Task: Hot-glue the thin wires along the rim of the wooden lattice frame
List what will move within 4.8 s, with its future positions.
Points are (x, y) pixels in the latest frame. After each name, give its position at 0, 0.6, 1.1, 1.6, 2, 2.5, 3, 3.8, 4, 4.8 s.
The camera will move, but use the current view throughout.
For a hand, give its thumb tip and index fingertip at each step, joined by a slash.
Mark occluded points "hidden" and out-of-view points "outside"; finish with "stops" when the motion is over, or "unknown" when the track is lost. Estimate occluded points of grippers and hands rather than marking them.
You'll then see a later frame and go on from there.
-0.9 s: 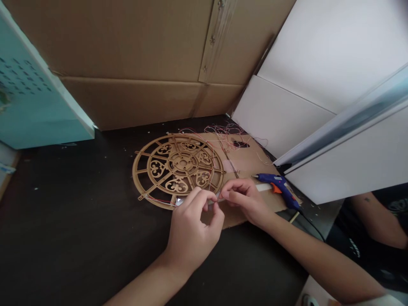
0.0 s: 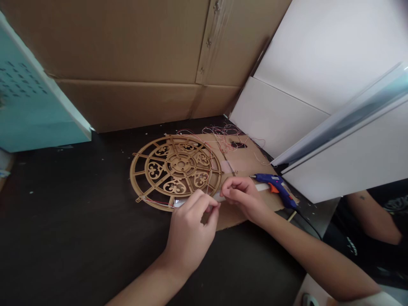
left hand: (213, 205)/(218, 211) (216, 206)/(220, 208) (215, 206)/(219, 212) (218, 214)/(224, 214) (228, 218)/(227, 202) (225, 216)/(227, 220) (222, 216)/(224, 221) (223, 215)/(226, 220) (222, 215)/(225, 222) (223, 217)/(224, 226)
right hand: (222, 191)/(221, 197) (224, 199)/(223, 203) (221, 198)/(219, 202) (255, 170)/(252, 177) (254, 176)/(250, 188) (247, 184)/(244, 200) (250, 179)/(246, 194) (258, 172)/(239, 177) (243, 172)/(230, 174) (219, 191)/(213, 185)

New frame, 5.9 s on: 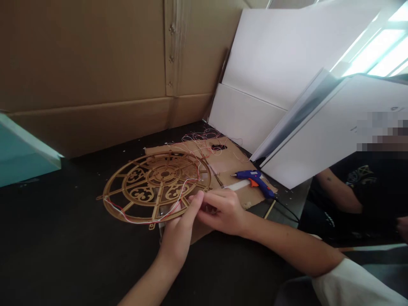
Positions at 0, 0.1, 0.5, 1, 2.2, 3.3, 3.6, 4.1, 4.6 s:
round wooden lattice frame: (158, 180) (156, 177) (161, 169) (165, 168) (180, 164) stops
blue hot glue gun: (254, 178) (254, 178) (255, 175) (252, 177) (248, 186) (245, 187) stops
thin red and white wires: (182, 189) (180, 184) (182, 177) (186, 191) (200, 190) stops
right hand: (194, 210)/(196, 211) (192, 210)/(191, 205) (244, 173)/(251, 171) (247, 181)/(258, 182) (245, 197)/(256, 202) (244, 198)/(251, 203) stops

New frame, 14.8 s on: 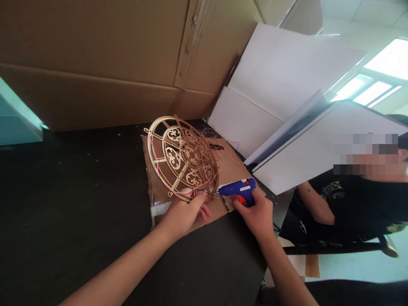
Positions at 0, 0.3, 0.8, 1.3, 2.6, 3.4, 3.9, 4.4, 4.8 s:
round wooden lattice frame: (185, 156) (184, 158) (181, 161) stops
blue hot glue gun: (241, 188) (252, 180) (250, 175) hidden (256, 179) stops
thin red and white wires: (201, 185) (201, 186) (199, 180) (201, 171) (208, 179) (209, 180) stops
left hand: (208, 192)/(208, 195) (210, 192)/(207, 193) (205, 190)/(205, 196) (203, 188)/(201, 197) (207, 185)/(206, 192) (206, 183)/(206, 196) (215, 191)/(209, 193) stops
right hand: (235, 197)/(246, 205) (243, 186)/(253, 196) (240, 171)/(241, 172) (208, 175)/(207, 177) (214, 181)/(214, 182) (216, 182)/(217, 183) (218, 183)/(219, 185) stops

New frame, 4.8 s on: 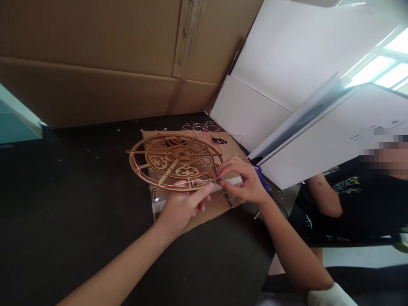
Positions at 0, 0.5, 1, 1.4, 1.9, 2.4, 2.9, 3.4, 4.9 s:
round wooden lattice frame: (178, 157) (175, 151) (174, 150) (177, 153) (178, 155) (177, 156) (178, 157) (179, 156) (174, 156)
thin red and white wires: (211, 178) (204, 171) (187, 175) (190, 180) (192, 184) (191, 184) (190, 184) (194, 183) (199, 176)
left hand: (216, 184)/(209, 192) (203, 174)/(199, 186) (181, 190)/(187, 181) (181, 188)/(189, 182) (182, 190)/(192, 184) (181, 190)/(190, 184) (182, 190)/(189, 186) (184, 190)/(193, 185) (184, 190)/(190, 185)
right hand: (220, 183)/(219, 180) (213, 176)/(214, 170) (197, 178)/(196, 174) (196, 183)/(195, 180) (198, 187)/(196, 185) (198, 187)/(194, 187) (198, 187)/(192, 188) (199, 189)/(198, 187) (204, 175)/(217, 185)

